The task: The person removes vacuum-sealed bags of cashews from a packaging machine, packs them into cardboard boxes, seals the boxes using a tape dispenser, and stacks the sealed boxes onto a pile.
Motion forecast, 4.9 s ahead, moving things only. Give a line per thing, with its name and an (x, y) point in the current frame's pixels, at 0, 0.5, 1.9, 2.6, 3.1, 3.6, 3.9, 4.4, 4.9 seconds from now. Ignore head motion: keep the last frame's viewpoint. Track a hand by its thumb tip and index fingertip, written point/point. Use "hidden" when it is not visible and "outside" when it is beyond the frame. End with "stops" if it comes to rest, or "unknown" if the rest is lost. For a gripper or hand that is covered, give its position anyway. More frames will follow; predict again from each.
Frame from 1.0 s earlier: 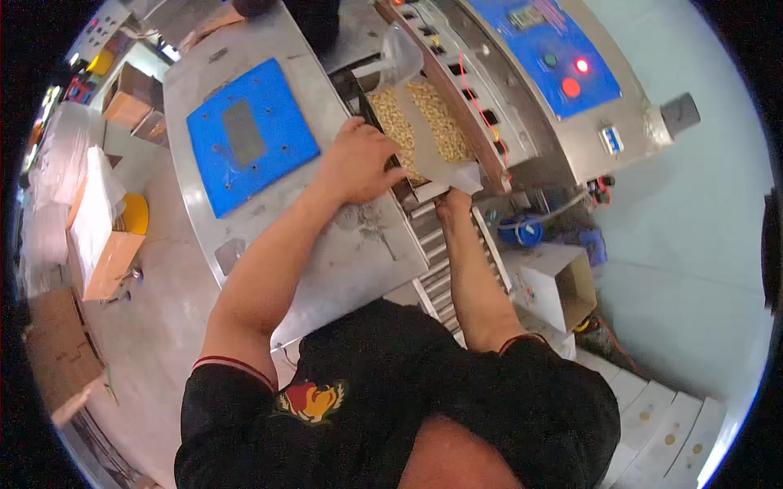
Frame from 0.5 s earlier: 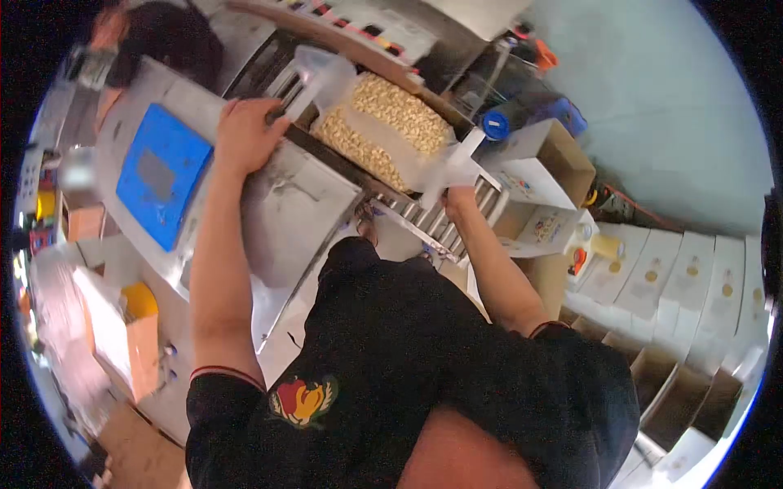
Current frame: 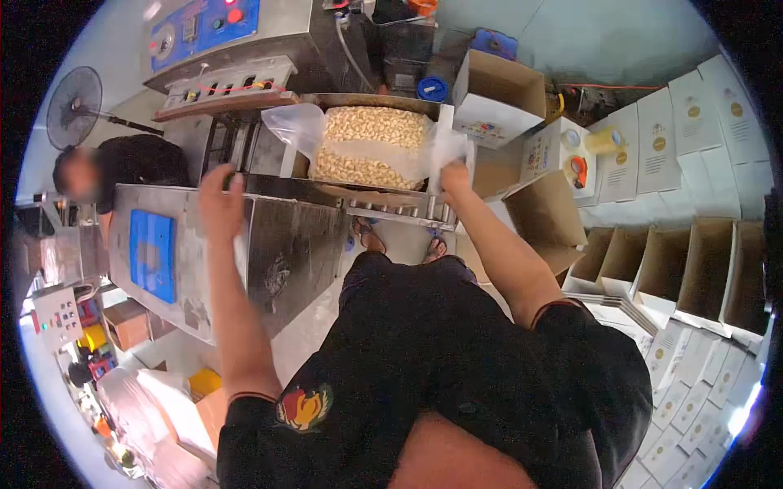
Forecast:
vacuum-sealed bag of cashews: (372, 148) (397, 150) (412, 181) (427, 115) (583, 163) (582, 222) (553, 227) (543, 224) (543, 224)
open rectangular metal mold box: (369, 147) (404, 151) (418, 153) stops
left hand: (237, 178)/(229, 169) (344, 181)/(329, 169) (352, 106)/(354, 120) outside unknown
right hand: (441, 171)/(441, 165) (481, 174)/(478, 171) (473, 128)/(472, 151) (702, 136)/(682, 142) unknown

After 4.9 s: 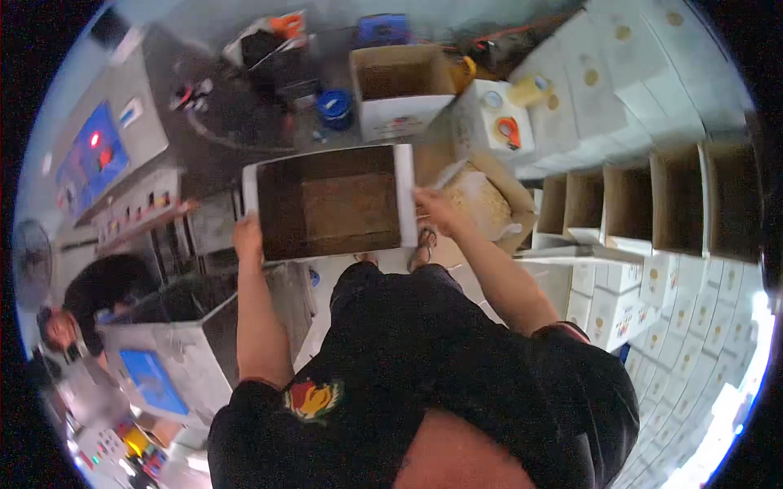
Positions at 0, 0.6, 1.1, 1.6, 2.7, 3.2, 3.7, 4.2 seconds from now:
open rectangular metal mold box: (330, 202) (395, 267) (418, 340) (383, 347) (290, 392) (290, 392) (290, 392) hidden
left hand: (253, 217)/(250, 223) (323, 316)/(325, 313) (362, 375)/(363, 369) (339, 390)/(344, 391) (327, 423)/(328, 427) (382, 411)/(378, 409) (453, 357)/(446, 352) (474, 220)/(462, 210)
right hand: (415, 195)/(412, 199) (477, 243)/(469, 240) (503, 324)/(488, 303) (418, 314)/(416, 309) (304, 382)/(311, 378) (460, 344)/(460, 341) (543, 333)/(541, 333) (524, 259)/(526, 266)

